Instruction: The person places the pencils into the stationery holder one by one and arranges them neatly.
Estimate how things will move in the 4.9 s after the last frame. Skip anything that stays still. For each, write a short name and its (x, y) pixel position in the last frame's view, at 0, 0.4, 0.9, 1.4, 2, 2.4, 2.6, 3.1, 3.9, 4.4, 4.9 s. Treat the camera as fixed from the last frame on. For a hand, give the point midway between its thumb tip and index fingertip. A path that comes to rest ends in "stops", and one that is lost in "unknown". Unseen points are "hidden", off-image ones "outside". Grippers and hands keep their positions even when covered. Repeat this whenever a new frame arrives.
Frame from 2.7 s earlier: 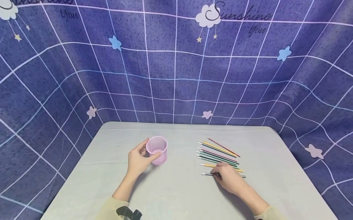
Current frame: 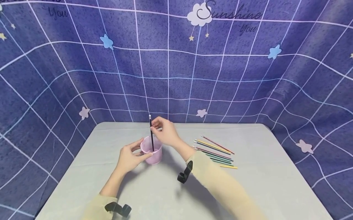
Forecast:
dark navy pencil: (152, 135) (148, 139) (146, 141) stops
yellow pencil: (224, 166) (224, 166) (224, 166) (224, 166) (224, 166) (224, 166) (224, 166) (224, 166) (224, 166) (209, 157) (209, 156)
right hand: (148, 127) (143, 131) (141, 132) (140, 133) (141, 133) (148, 130) (156, 125) (175, 123) (203, 154) (202, 164) (201, 161)

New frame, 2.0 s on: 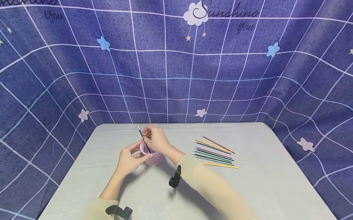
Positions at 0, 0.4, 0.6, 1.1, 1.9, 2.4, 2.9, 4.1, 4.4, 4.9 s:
yellow pencil: (219, 165) (219, 165) (219, 165) (219, 165) (219, 165) (207, 161) (207, 160) (189, 134) (187, 134) (174, 126)
right hand: (140, 135) (147, 131) (155, 126) (174, 123) (203, 154) (202, 164) (201, 162) (185, 135) (182, 133) (174, 121)

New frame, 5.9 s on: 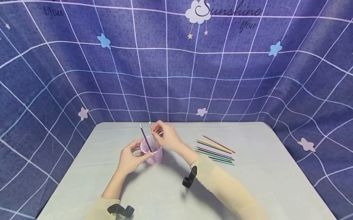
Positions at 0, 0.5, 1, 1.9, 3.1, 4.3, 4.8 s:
yellow pencil: (155, 141) (151, 141) (149, 142) stops
green pencil: (215, 159) (215, 159) (215, 159) (215, 159) (215, 159) (199, 157) (198, 157)
right hand: (149, 132) (145, 133) (143, 133) (142, 133) (193, 140) (200, 158) (200, 157)

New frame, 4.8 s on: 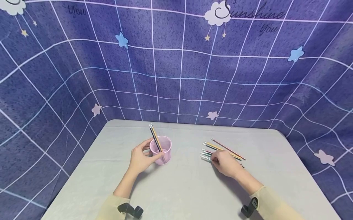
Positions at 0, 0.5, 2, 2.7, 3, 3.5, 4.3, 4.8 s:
green pencil: (216, 163) (211, 147) (178, 125) (166, 137) (163, 140) (160, 142) stops
right hand: (209, 161) (205, 145) (177, 120) (162, 130) (157, 132) (154, 133) (154, 134) (166, 130)

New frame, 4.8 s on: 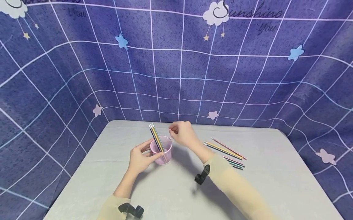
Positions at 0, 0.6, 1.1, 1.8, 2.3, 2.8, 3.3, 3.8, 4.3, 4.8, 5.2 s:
black and dark green pencil: (236, 167) (236, 167) (236, 167) (214, 161) (213, 161) (208, 153) (198, 141) (189, 129) (179, 122) (166, 132) (162, 138)
right hand: (166, 130) (191, 133) (207, 144) (214, 161) (212, 161) (207, 152) (196, 141) (187, 127) (178, 122) (164, 129) (159, 135)

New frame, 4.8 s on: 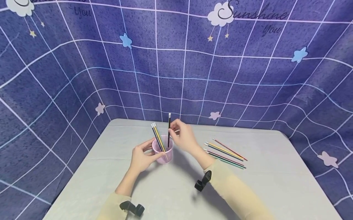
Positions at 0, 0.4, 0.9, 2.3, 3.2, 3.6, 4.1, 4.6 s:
black and dark green pencil: (169, 131) (165, 137) (164, 140) stops
teal green pencil: (225, 161) (225, 161) (225, 161) (225, 161) (225, 161) (225, 161) (211, 158) (214, 154)
right hand: (166, 129) (161, 134) (160, 136) (173, 129) (207, 143) (215, 155) (217, 159) (218, 163)

